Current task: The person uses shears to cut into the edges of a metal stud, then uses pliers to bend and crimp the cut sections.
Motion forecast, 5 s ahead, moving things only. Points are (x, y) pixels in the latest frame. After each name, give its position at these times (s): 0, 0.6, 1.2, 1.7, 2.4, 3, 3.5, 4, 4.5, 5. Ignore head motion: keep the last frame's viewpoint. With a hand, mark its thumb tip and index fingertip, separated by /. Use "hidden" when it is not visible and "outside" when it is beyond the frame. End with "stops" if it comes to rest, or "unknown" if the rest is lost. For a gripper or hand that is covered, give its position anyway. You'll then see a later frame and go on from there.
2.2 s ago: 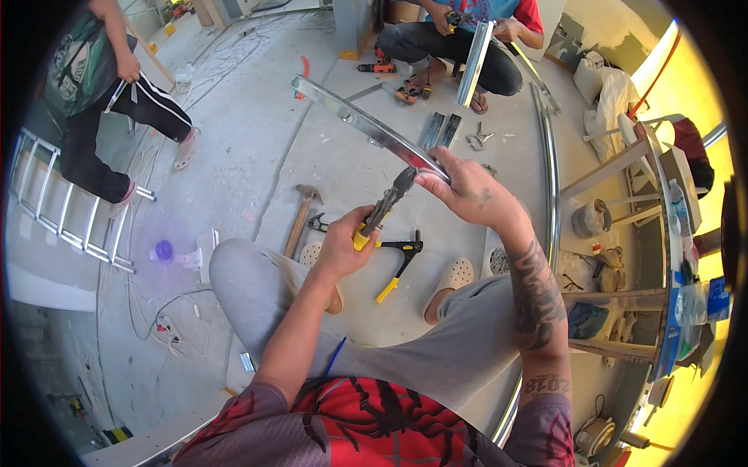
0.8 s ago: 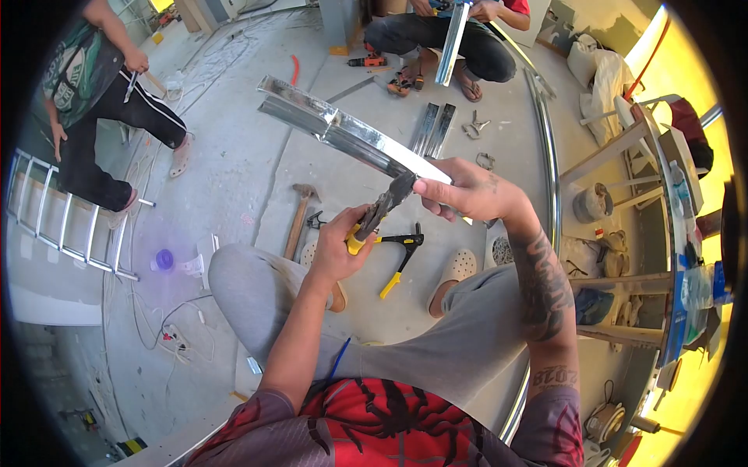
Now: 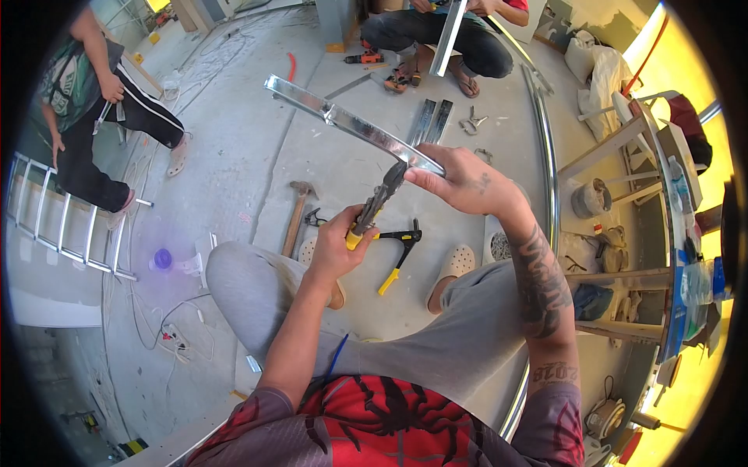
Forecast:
short silver metal stud: (365, 131) (366, 128) (350, 131) (346, 145) (344, 147) (350, 134) (432, 93) (467, 84) (469, 79) (523, 125)
yellow-handled metal shears: (373, 207) (378, 208) (366, 211) (371, 216) (377, 214) (376, 212) (357, 274) (367, 268) (374, 265) (367, 289)
left hand: (376, 228)/(366, 208) (377, 227)/(367, 208) (362, 235)/(363, 202) (364, 235)/(367, 201) (372, 231)/(374, 208) (376, 229)/(372, 212) (369, 257)/(371, 265) (372, 261)/(372, 267) (378, 268)/(376, 274) (381, 300)/(351, 291)
right hand: (406, 176)/(418, 153) (408, 172)/(419, 159) (415, 181)/(418, 137) (414, 193)/(418, 160) (410, 190)/(414, 177) (409, 184)/(416, 171) (456, 132)/(445, 149) (504, 113)/(456, 112) (498, 104)/(455, 105) (551, 98)/(524, 103)

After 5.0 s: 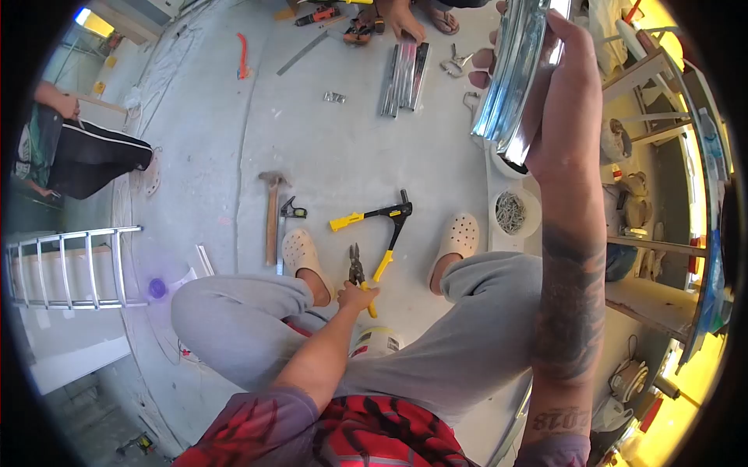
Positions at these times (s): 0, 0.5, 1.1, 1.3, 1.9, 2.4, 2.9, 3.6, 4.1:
short silver metal stud: (520, 64) (620, 216) (640, 297) (670, 292) (400, 91) (295, 6) (274, 23) (264, 36) (279, 30)
blue and orange pliers: hidden hidden hidden (193, 325) (287, 293) (210, 296) (248, 180) (274, 191) (277, 189)
left hand: (377, 286)/(345, 278) (372, 274)/(360, 260) (234, 163)/(246, 132) (124, 230)/(130, 214) (285, 285)/(283, 287) (213, 299)/(209, 281) (242, 228)/(282, 164) (272, 203)/(281, 183) (283, 207)/(281, 143)
right hand: (567, 12)/(515, 24) outside (629, 320)/(625, 297) (676, 315)/(659, 264) (396, 187)/(425, 136) (334, 45)/(305, 61) (266, 172)/(302, 82) (261, 161)/(302, 100) (269, 163)/(323, 73)

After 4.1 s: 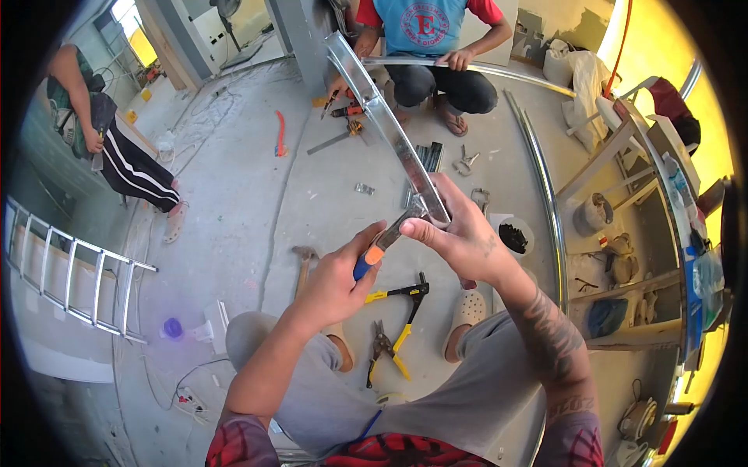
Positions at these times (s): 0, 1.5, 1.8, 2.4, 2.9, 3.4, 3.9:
short silver metal stud: (403, 152) (397, 164) (399, 161) (400, 159) (461, 149) (494, 127) (459, 132)
blue and orange pliers: (376, 250) (377, 252) (378, 255) (380, 254) (364, 248) (343, 240) (397, 283)
left hand: (375, 263)/(379, 221) (376, 262)/(373, 247) (382, 261)/(379, 242) (388, 263)/(382, 246) (366, 277)/(367, 257) (339, 256)/(349, 233) (361, 333)/(402, 306)
right hand: (398, 229)/(418, 182) (391, 234)/(420, 207) (391, 238)/(421, 209) (389, 243)/(417, 202) (488, 142)/(430, 156) (528, 136)/(456, 122) (495, 182)/(416, 174)

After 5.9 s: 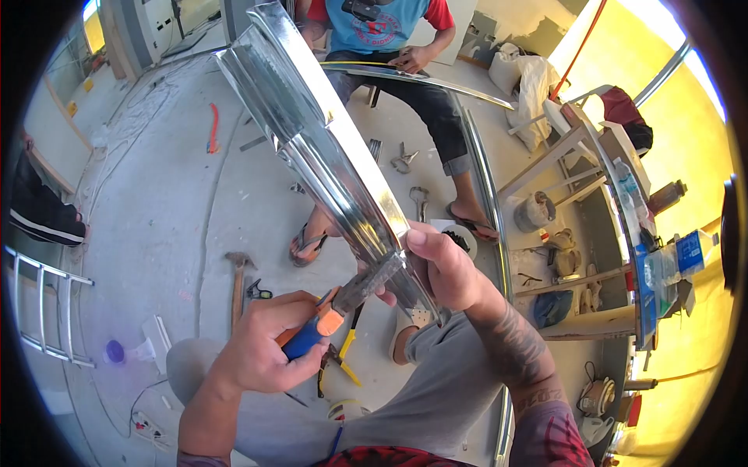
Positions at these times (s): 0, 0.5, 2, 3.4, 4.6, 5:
short silver metal stud: (337, 169) (355, 157) (393, 187) (397, 158) (386, 164) (399, 163)
blue and orange pliers: (333, 315) (326, 290) (315, 273) (342, 283) (343, 288) (345, 289)
left hand: (323, 344)/(321, 328) (333, 323)/(316, 299) (321, 335)/(343, 296) (316, 312)/(329, 284) (354, 298)/(345, 284) (357, 304)/(350, 288)
right hand: (420, 232)/(341, 235) (398, 217)/(394, 174) (428, 184)/(371, 197) (424, 208)/(386, 158) (343, 260)/(390, 163) (344, 261)/(393, 158)

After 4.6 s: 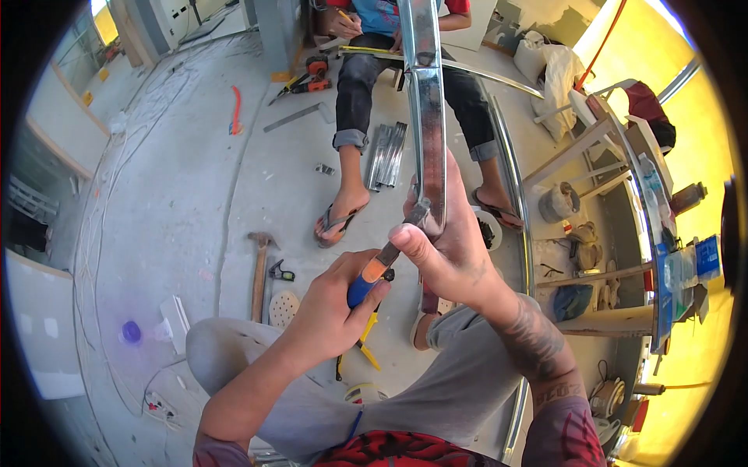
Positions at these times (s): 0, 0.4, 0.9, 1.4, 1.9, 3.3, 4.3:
short silver metal stud: (429, 140) (442, 140) (449, 143) (452, 141) (449, 140) (429, 139) (485, 128)
blue and orange pliers: (376, 267) (378, 269) (377, 276) (382, 268) (384, 266) (380, 264) (346, 256)
left hand: (388, 278)/(378, 264) (391, 284)/(383, 268) (394, 289)/(388, 281) (391, 283)/(384, 255) (386, 279)/(377, 260) (384, 276)/(380, 254) (353, 267)/(371, 252)
right hand: (384, 236)/(430, 141) (384, 238)/(434, 136) (387, 243)/(437, 137) (485, 174)/(445, 124) (473, 170)/(442, 136) (456, 169)/(426, 147) (516, 135)/(469, 124)

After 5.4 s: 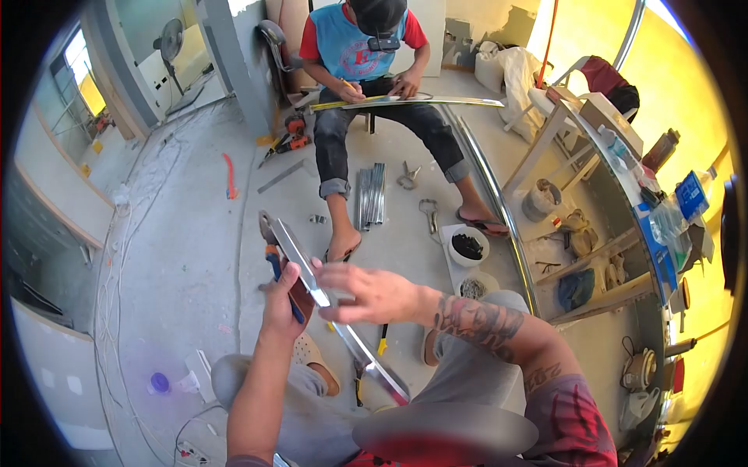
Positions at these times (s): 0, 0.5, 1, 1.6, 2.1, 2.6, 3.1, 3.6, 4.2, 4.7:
short silver metal stud: (331, 313) (331, 249) (388, 203) (371, 221) stops
blue and orange pliers: (277, 263) (269, 266) (326, 263) (338, 280) stops
left hand: (283, 260)/(304, 250) (274, 261)/(280, 254) (321, 299)/(342, 265) (323, 313)/(344, 287) (337, 291)/(336, 282) (340, 290)/(339, 269) stops
right hand: (345, 301)/(323, 310) (344, 241)/(333, 263) (385, 210)/(368, 206) (359, 251)/(351, 226) (354, 257)/(365, 215) (344, 249)/(366, 226) (346, 255)/(372, 229) (349, 252)/(369, 224) (352, 258)/(371, 221) (348, 256)/(365, 213)

